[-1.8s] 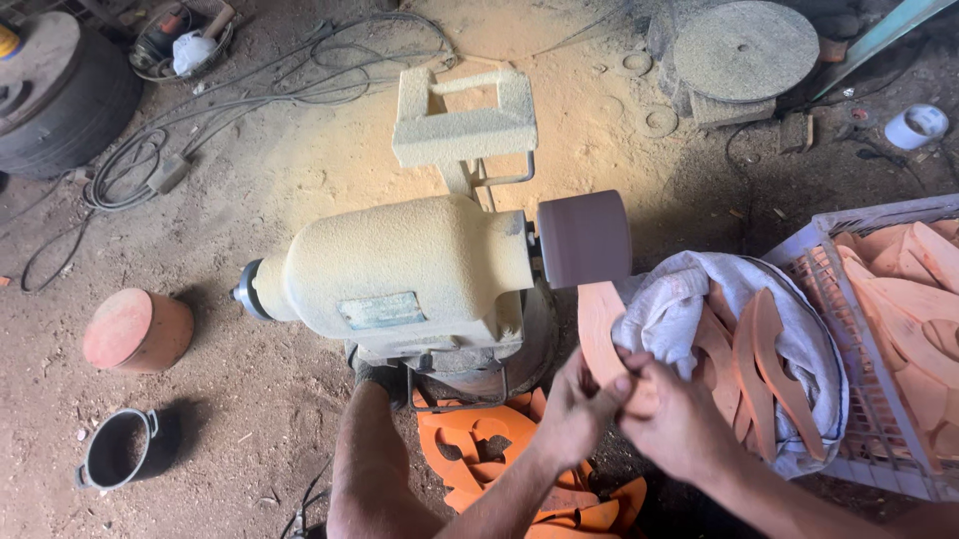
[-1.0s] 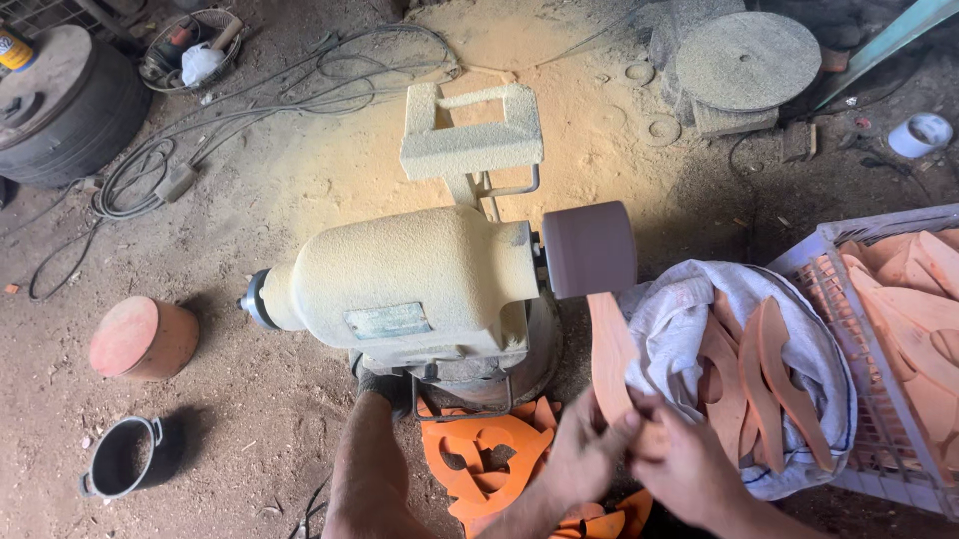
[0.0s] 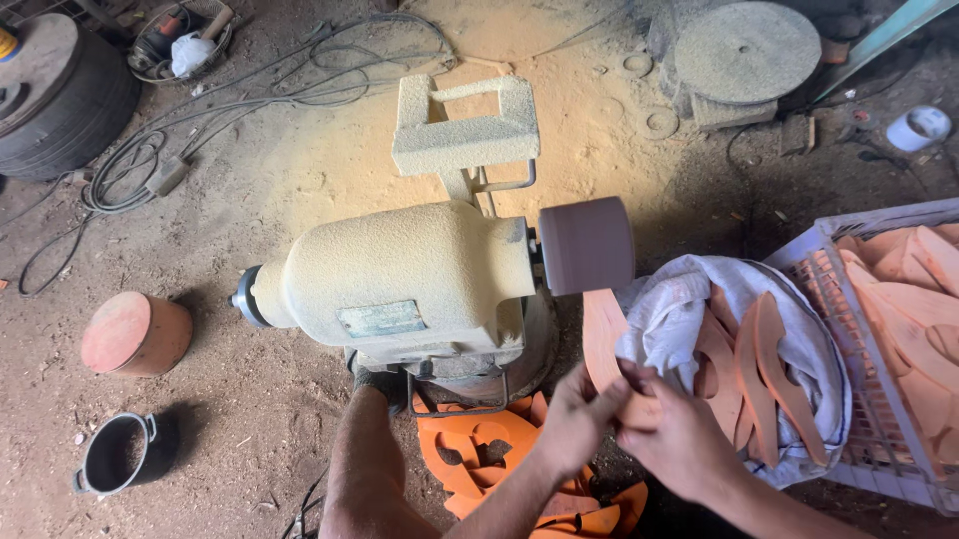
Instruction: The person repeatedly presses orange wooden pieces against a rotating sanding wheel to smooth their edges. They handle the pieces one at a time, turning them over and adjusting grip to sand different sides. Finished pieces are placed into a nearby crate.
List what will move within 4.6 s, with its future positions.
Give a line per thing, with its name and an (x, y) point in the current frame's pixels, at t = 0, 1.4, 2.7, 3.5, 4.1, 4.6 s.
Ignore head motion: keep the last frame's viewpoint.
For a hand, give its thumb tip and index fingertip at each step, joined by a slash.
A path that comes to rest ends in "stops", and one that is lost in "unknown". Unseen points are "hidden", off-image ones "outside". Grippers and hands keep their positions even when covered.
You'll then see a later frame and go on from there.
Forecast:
curved pale orange wooden piece: (604, 356) (752, 400) (774, 368) stops
curved bright orange wooden piece: hidden hidden (613, 360) (612, 304) (612, 344) (610, 306)
left hand: (627, 382)/(636, 371) (600, 439)/(591, 403) (581, 414)/(584, 410) (614, 375)/(587, 356) (612, 419)/(604, 408) (617, 381)/(586, 364)
right hand: (619, 434)/(626, 370) (748, 360)/(754, 332) (615, 366)/(601, 364) (607, 335)/(597, 292) (613, 385)/(605, 363) (607, 339)/(596, 304)

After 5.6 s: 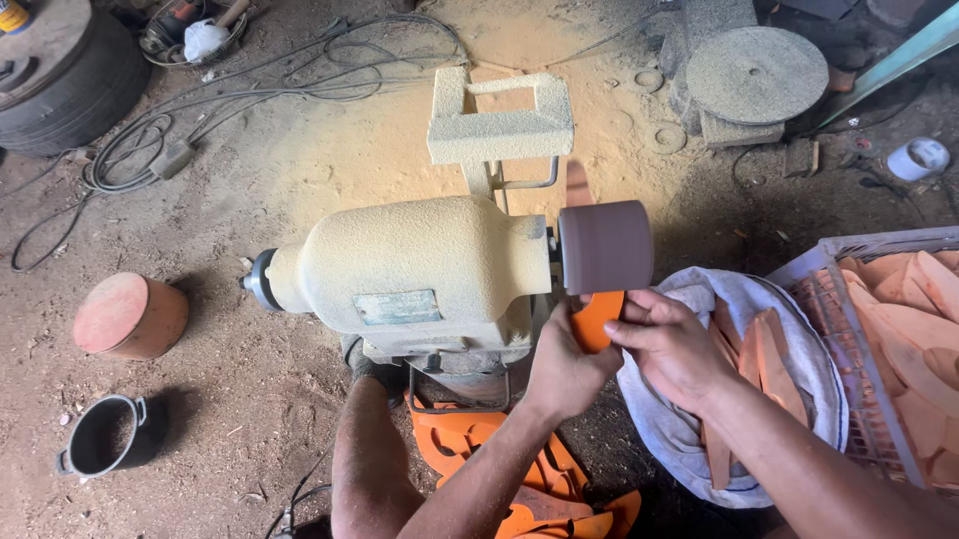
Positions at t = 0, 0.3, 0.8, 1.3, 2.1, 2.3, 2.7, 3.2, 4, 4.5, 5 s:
curved bright orange wooden piece: (599, 307) (611, 346) (592, 305) (626, 351) (614, 315) (619, 305) (614, 307) (608, 380) (608, 320) (596, 352) (610, 306)
left hand: (618, 348)/(600, 305) (624, 425)/(604, 384) (603, 339)/(593, 311) (599, 448)/(586, 410) (625, 353)/(628, 317) (621, 323)/(625, 297) (638, 326)/(637, 306) (660, 431)/(654, 394) (645, 348)/(643, 323) (647, 402)/(640, 374) (636, 321)/(637, 298)
right hand: (615, 328)/(600, 289) (612, 405)/(594, 364) (608, 316)/(598, 288) (626, 419)/(638, 371) (623, 356)/(629, 341) (613, 321)/(606, 303) (635, 338)/(632, 331) (651, 443)/(648, 403) (633, 363)/(627, 316) (642, 414)/(638, 378) (629, 343)/(632, 319)

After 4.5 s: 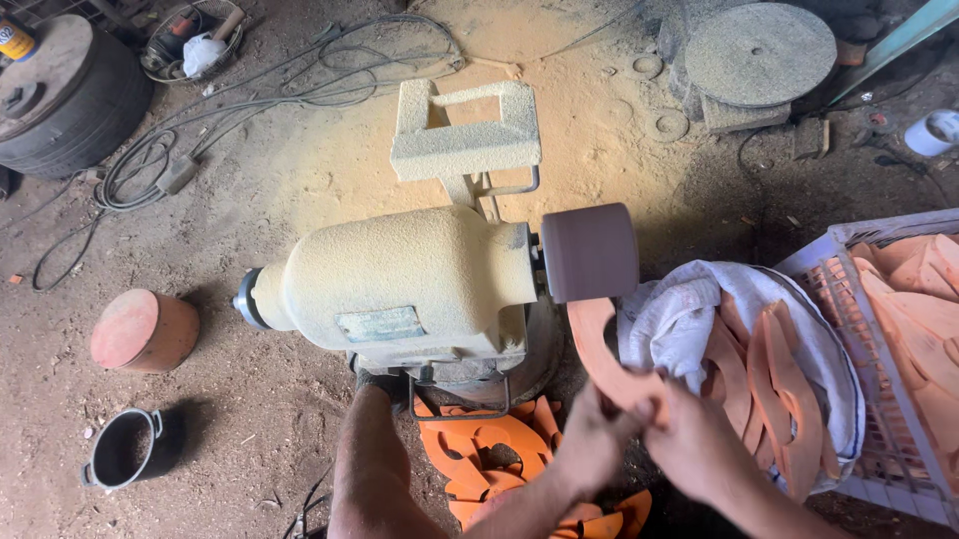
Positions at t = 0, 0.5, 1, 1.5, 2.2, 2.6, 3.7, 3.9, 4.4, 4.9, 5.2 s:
curved bright orange wooden piece: (596, 353) (608, 307) (590, 397) (610, 321) (597, 318) (602, 368) (609, 365) (603, 315) (604, 369) (575, 309) (578, 309)
left hand: (649, 404)/(642, 375) (634, 322)/(634, 298) (638, 435)/(638, 415) (588, 374)/(589, 381) (591, 368)/(583, 353) (596, 433)/(595, 418) (605, 436)/(600, 414) (598, 363)/(591, 358) (609, 436)/(604, 406) (586, 314)/(591, 321) (591, 309)/(598, 316)
right hand: (646, 415)/(641, 378) (629, 343)/(631, 319) (637, 470)/(638, 417) (607, 347)/(593, 336) (596, 353)/(586, 313) (594, 421)/(586, 392) (600, 416)/(594, 396) (596, 342)/(589, 322) (596, 412)/(588, 389) (675, 268)/(591, 287) (687, 256)/(588, 277)

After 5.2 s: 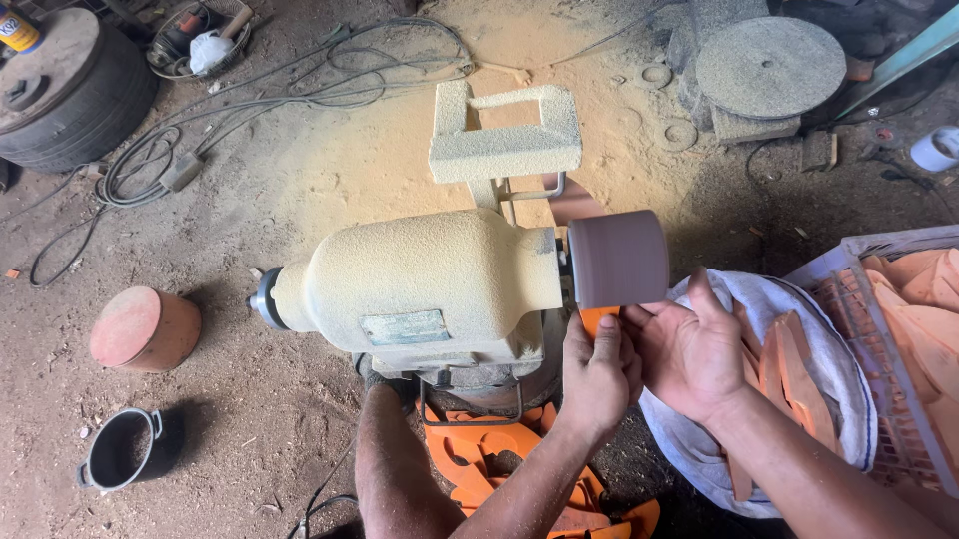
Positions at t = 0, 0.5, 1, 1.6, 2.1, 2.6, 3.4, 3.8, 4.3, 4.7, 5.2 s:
curved bright orange wooden piece: (595, 316) (613, 320) (593, 315) (631, 340) (670, 459) (654, 357) (613, 341) (617, 372) (616, 325) (619, 373) (615, 323)
left hand: (608, 316)/(615, 323) (620, 364)/(621, 352) (599, 345)/(604, 346) (623, 415)/(625, 394) (608, 434)/(597, 438) (651, 364)/(659, 354) (645, 374)/(646, 360) (652, 407)/(656, 392) (643, 343)/(644, 322) (661, 418)/(662, 396) (633, 332)/(642, 326)
right hand: (707, 265)/(606, 284) (698, 315)/(614, 325) (705, 296)/(605, 309) (709, 352)/(626, 366) (737, 487)/(729, 455) (679, 407)/(682, 373) (634, 418)/(650, 388) (640, 460)/(635, 430) (628, 383)/(631, 348) (643, 460)/(645, 401) (629, 393)/(628, 353)

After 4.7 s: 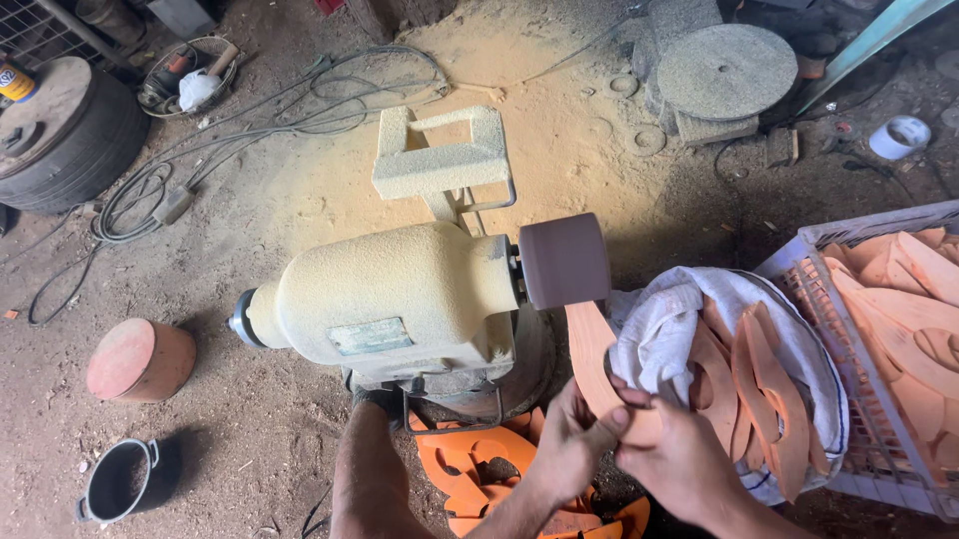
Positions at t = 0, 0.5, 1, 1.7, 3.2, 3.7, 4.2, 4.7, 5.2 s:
curved bright orange wooden piece: (592, 371) (580, 321) (577, 339) (618, 388) (744, 363) stops
curved dark reddish wooden piece: (547, 519) (547, 519) (547, 519) (547, 519) (565, 523) (602, 381) (543, 327) (536, 319) (556, 382)
left hand: (629, 412)/(631, 391) (600, 330)/(609, 324) (603, 359)/(607, 353) (630, 407)/(633, 400) (521, 504)/(521, 499) (572, 403)/(570, 400) (594, 352)/(594, 357) (594, 353)/(581, 358) (583, 440)/(552, 411)
right hand: (620, 455)/(621, 398) (601, 390)/(600, 352) (604, 407)/(602, 355) (635, 454)/(641, 422) (676, 456)/(691, 433) (620, 394)/(610, 390) (677, 241)/(587, 268) (672, 245)/(570, 283) (659, 330)/(570, 367)

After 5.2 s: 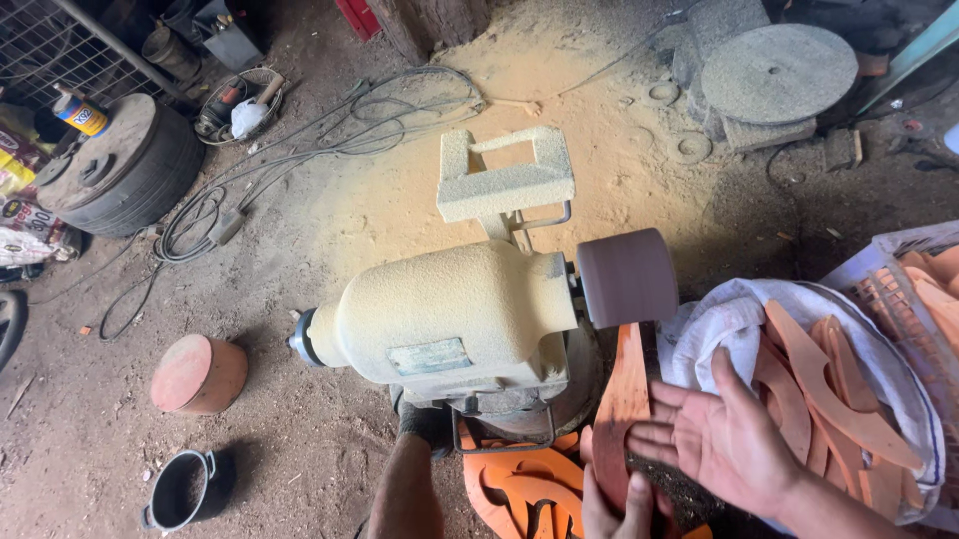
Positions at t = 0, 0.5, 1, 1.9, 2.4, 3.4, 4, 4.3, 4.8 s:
curved dark reddish wooden piece: (622, 407) (606, 341) (620, 400) (622, 343) (633, 345) (634, 337) (641, 348) (627, 331) (628, 345)
left hand: (640, 465)/(603, 432) (643, 350)/(631, 355) (641, 446)/(609, 420) (663, 363)/(645, 361) (647, 384)/(654, 393) (648, 364)/(648, 368) (673, 412)/(667, 388) (640, 335)/(638, 336) (665, 411)/(661, 396)
right hand: (723, 349)/(623, 387) (737, 258)/(620, 293) (718, 365)/(644, 392) (750, 270)/(642, 297) (700, 236)/(650, 257) (659, 211)/(650, 235) (670, 266)/(661, 286) (646, 209)/(639, 223) (658, 269)/(638, 273)

